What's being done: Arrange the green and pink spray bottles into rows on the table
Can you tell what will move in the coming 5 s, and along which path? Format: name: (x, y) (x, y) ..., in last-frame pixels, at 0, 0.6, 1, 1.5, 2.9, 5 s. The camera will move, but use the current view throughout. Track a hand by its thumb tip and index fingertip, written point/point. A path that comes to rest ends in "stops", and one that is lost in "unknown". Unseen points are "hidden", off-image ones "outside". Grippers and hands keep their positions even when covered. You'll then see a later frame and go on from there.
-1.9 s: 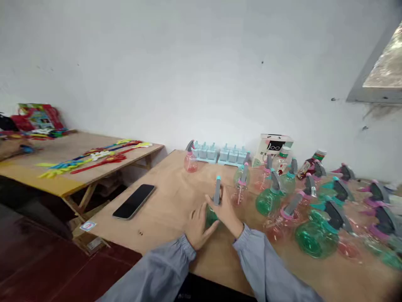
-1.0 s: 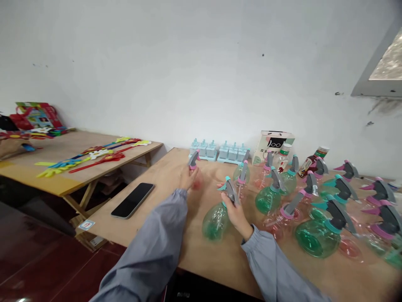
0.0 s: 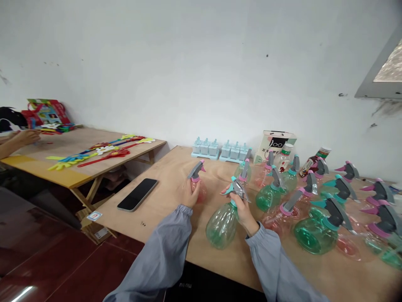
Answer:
green spray bottle: (224, 219) (225, 216) (242, 225) (239, 222) (241, 221) (235, 218)
pink spray bottle: (199, 186) (199, 186) (202, 191) hidden (210, 203) hidden
right hand: (229, 191)/(226, 190) (234, 191)/(232, 192) (238, 205)/(249, 197) (236, 212)/(254, 197) (242, 214)/(260, 199) (227, 232)/(241, 208)

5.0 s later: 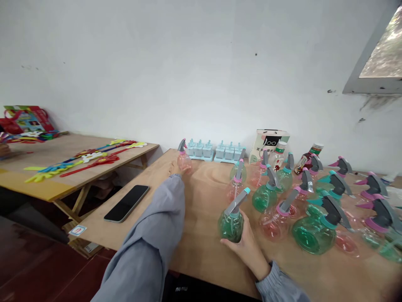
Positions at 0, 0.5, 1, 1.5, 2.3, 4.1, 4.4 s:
green spray bottle: (232, 221) (223, 225) (219, 223) (210, 227) (212, 226) (175, 169) (173, 169)
pink spray bottle: (236, 186) (236, 186) (236, 186) (236, 186) (237, 187) (233, 192) (225, 197)
right hand: (224, 237)/(237, 210) (216, 241)/(225, 213) (215, 247)/(229, 214) (237, 215)/(244, 203) (228, 198)/(245, 187) (223, 203)/(239, 189) (215, 211)/(231, 190)

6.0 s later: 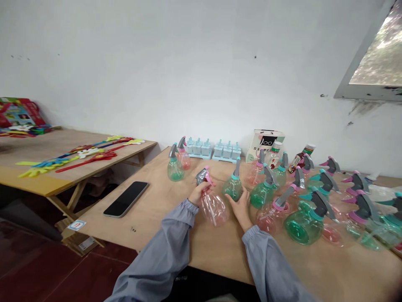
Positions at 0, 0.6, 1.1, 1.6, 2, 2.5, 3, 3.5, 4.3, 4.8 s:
pink spray bottle: (212, 202) (210, 200) (182, 185) (165, 181) stops
green spray bottle: (233, 185) (233, 187) (232, 187) (232, 191) (231, 192) (224, 201) (214, 197) (217, 202) (218, 204) (216, 206)
pink spray bottle: (271, 216) (271, 216) (271, 216) (271, 216) (271, 216) (271, 216) (271, 216) (263, 220) (245, 198) (244, 198)
left hand: (212, 182)/(210, 181) (211, 182)/(211, 180) (186, 171)/(182, 163) (173, 166)/(163, 163) (172, 166)/(153, 157) (231, 198)/(226, 172) (218, 181)/(214, 172) (214, 180)/(214, 176) (210, 177)/(212, 181) (210, 175)/(212, 179)
right hand: (227, 193)/(241, 185) (227, 194)/(240, 186) (226, 195)/(240, 187) (223, 201)/(240, 189) (222, 202)/(239, 188) (214, 213)/(230, 194) (268, 231)/(291, 224) (253, 222)/(270, 209) (236, 203)/(248, 191) (236, 204)/(248, 191)

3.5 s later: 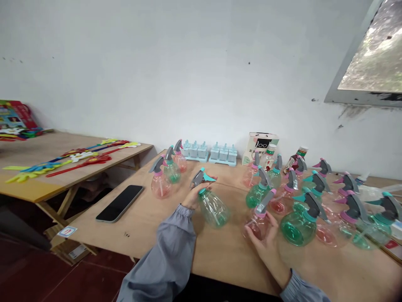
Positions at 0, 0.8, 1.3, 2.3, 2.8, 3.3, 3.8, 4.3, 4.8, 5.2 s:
green spray bottle: (212, 205) (213, 206) (211, 209) (146, 206) (148, 197) stops
pink spray bottle: (259, 222) (240, 200) (240, 200) (240, 201) (239, 200) (234, 202) (223, 202) (219, 202) stops
left hand: (209, 183)/(210, 179) (206, 179)/(207, 184) (205, 178)/(208, 181) (149, 185)/(145, 187) (144, 185)/(143, 189) unknown
right hand: (249, 225)/(265, 211) (232, 206)/(244, 193) (232, 206)/(244, 193) (231, 208)/(244, 192) (231, 208)/(244, 192) (227, 212)/(240, 193) (220, 214)/(230, 193) (264, 197)/(277, 190) (255, 196)/(268, 188) (255, 196)/(267, 189)

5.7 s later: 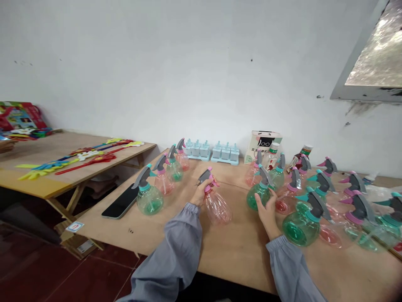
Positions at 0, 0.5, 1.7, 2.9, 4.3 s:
pink spray bottle: (216, 202) (207, 192) (201, 157) (204, 155) (204, 155)
green spray bottle: (259, 193) (258, 193) (244, 197) (226, 210) (219, 206)
left hand: (215, 178)/(214, 181) (216, 178)/(212, 172) (204, 157)/(197, 154) (222, 182)/(222, 184) (218, 180)/(218, 180)
right hand: (256, 195)/(268, 188) (255, 195)/(267, 188) (239, 202)/(250, 190) (250, 178)/(264, 173) (245, 179)/(261, 174)

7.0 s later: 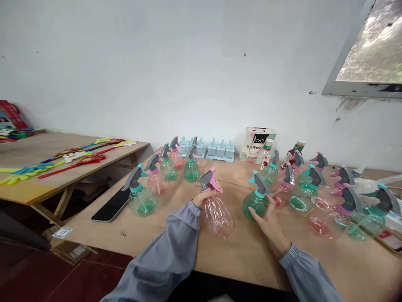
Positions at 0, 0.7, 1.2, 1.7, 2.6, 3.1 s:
pink spray bottle: (217, 211) (211, 198) (183, 186) (181, 181) stops
green spray bottle: (256, 201) (243, 191) (243, 191) (242, 192) (218, 200) (217, 216)
left hand: (217, 192)/(218, 188) (210, 181)/(208, 179) (187, 171)/(183, 165) (187, 168)/(168, 161) (219, 185)/(213, 176) (218, 187)/(221, 183)
right hand: (251, 208)/(263, 195) (239, 195)/(250, 184) (238, 195)/(250, 183) (238, 196)/(250, 184) (284, 195)/(289, 184) (270, 189)/(294, 185)

